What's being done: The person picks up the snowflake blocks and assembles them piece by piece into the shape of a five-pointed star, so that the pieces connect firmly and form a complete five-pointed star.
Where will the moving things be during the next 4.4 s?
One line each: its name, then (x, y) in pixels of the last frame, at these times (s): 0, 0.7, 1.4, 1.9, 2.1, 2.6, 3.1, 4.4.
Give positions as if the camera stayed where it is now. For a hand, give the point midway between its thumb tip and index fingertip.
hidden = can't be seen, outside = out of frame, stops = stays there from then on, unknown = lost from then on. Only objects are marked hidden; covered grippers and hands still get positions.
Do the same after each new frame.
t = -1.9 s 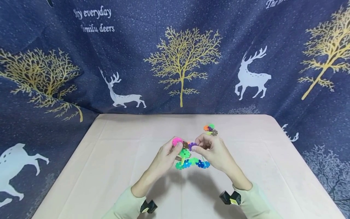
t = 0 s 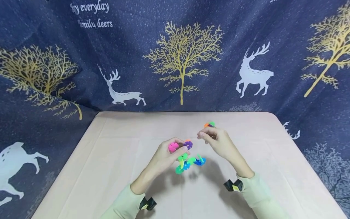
multicolored snowflake block star assembly: (186, 158) (184, 161) (183, 165) (183, 165) (183, 166) (184, 164) (183, 163) (185, 161)
yellow, brown and white snowflake block cluster: (213, 131) (213, 131) (211, 132) (210, 133) (209, 133) (208, 131) (204, 133) (200, 141)
left hand: (186, 148) (185, 153) (184, 155) (183, 154) (182, 154) (182, 151) (182, 151) (187, 149)
right hand: (199, 135) (213, 126) (210, 134) (209, 134) (209, 133) (207, 132) (204, 134) (197, 144)

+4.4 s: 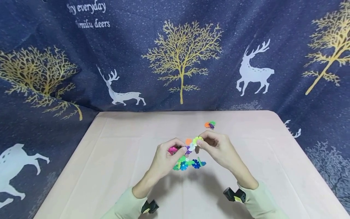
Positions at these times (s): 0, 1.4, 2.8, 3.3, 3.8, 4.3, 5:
yellow, brown and white snowflake block cluster: (196, 143) (190, 143) (183, 137) (183, 136) (182, 136) (182, 136) (181, 139)
left hand: (186, 149) (177, 151) (178, 141) (180, 145) (181, 144) (182, 143) (185, 142)
right hand: (196, 144) (198, 134) (192, 144) (195, 145) (194, 148) stops

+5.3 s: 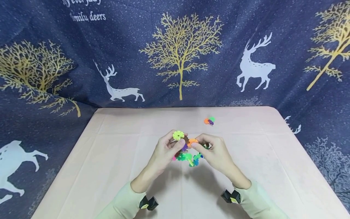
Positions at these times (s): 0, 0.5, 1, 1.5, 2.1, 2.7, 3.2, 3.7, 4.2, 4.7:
single orange snowflake block: (192, 142) (193, 140) (189, 139) stops
orange, purple and green snowflake block cluster: (209, 121) (209, 121) (209, 121) (209, 121) (209, 121) (209, 120) (212, 125) (217, 133) (212, 130) (208, 128)
left hand: (185, 138) (187, 138) (183, 134) (180, 133) stops
right hand: (192, 146) (192, 143) (190, 141) (203, 124) (210, 111) (207, 120) (211, 123) (215, 132) (210, 125) (209, 126)

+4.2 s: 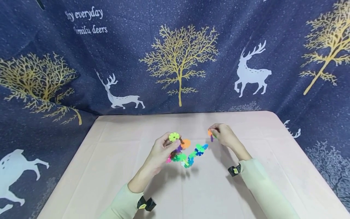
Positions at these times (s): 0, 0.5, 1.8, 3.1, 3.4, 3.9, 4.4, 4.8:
yellow, brown and white snowflake block cluster: (175, 138) (175, 138) (173, 137) (172, 143) (172, 144) (173, 145) (173, 144) (168, 144)
orange, purple and green snowflake block cluster: (211, 134) (206, 132) (199, 139) (198, 141) (198, 142) (198, 143) (198, 141) (193, 138)
left hand: (179, 140) (179, 140) (179, 139) (185, 148) (186, 149) (186, 150) (188, 149) (182, 146)
right hand: (210, 130) (208, 131) (203, 139) (199, 141) (199, 142) (199, 144) (199, 141) (197, 132)

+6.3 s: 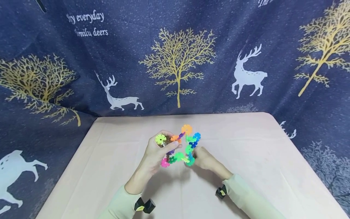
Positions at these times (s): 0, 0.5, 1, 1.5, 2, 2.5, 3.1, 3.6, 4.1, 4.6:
multicolored snowflake block star assembly: (180, 153) (181, 154) (181, 154) (182, 154) (186, 156) (188, 161) (189, 160) stops
yellow, brown and white snowflake block cluster: (161, 141) (163, 142) (163, 142) (165, 144) (169, 150) hidden hidden hidden hidden hidden
single orange snowflake block: (176, 139) (177, 140) (177, 140) (178, 141) (180, 146) (182, 158) (181, 154) (181, 151) stops
orange, purple and green snowflake block cluster: (186, 132) (188, 134) (188, 134) (188, 135) (188, 138) (184, 143) (182, 142) (181, 139) stops
single white snowflake block: (190, 149) (197, 134) (198, 131) (196, 140) (197, 140) (196, 145) (195, 147) (193, 144) stops
left hand: (175, 141) (176, 143) (177, 143) (177, 145) (182, 145) (186, 148) (184, 145) (183, 142) stops
right hand: (189, 162) (197, 137) (195, 134) (192, 142) (193, 143) (191, 148) (192, 150) (191, 145) stops

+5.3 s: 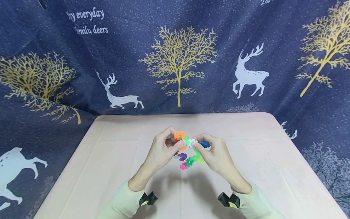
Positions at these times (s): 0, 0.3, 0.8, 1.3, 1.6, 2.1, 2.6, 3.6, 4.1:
left hand: (182, 141) (183, 141) (182, 141) (180, 141) (180, 140) (181, 141) (185, 141) (189, 145) (189, 144)
right hand: (192, 143) (192, 143) (196, 145) (204, 141) (205, 140) (204, 139) (205, 136) (202, 138) (202, 139)

